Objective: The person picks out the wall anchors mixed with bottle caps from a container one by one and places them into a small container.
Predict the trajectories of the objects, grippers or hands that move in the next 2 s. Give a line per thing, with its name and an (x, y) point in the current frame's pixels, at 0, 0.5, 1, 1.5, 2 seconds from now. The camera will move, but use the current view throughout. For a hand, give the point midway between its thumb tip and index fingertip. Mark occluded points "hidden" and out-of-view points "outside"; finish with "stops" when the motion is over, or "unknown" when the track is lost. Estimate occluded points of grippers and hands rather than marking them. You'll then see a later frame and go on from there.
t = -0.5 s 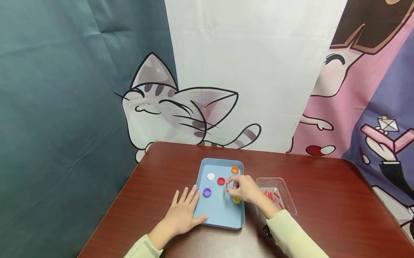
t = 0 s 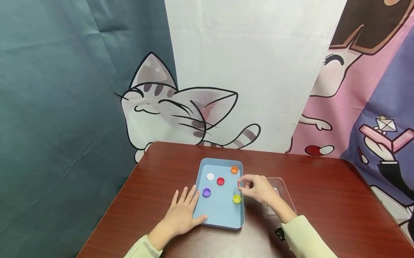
small red wall anchor: (239, 185) (250, 185) (264, 190) (273, 193) (276, 197)
right hand: (238, 189) (251, 188) (264, 193) (274, 198) (277, 201)

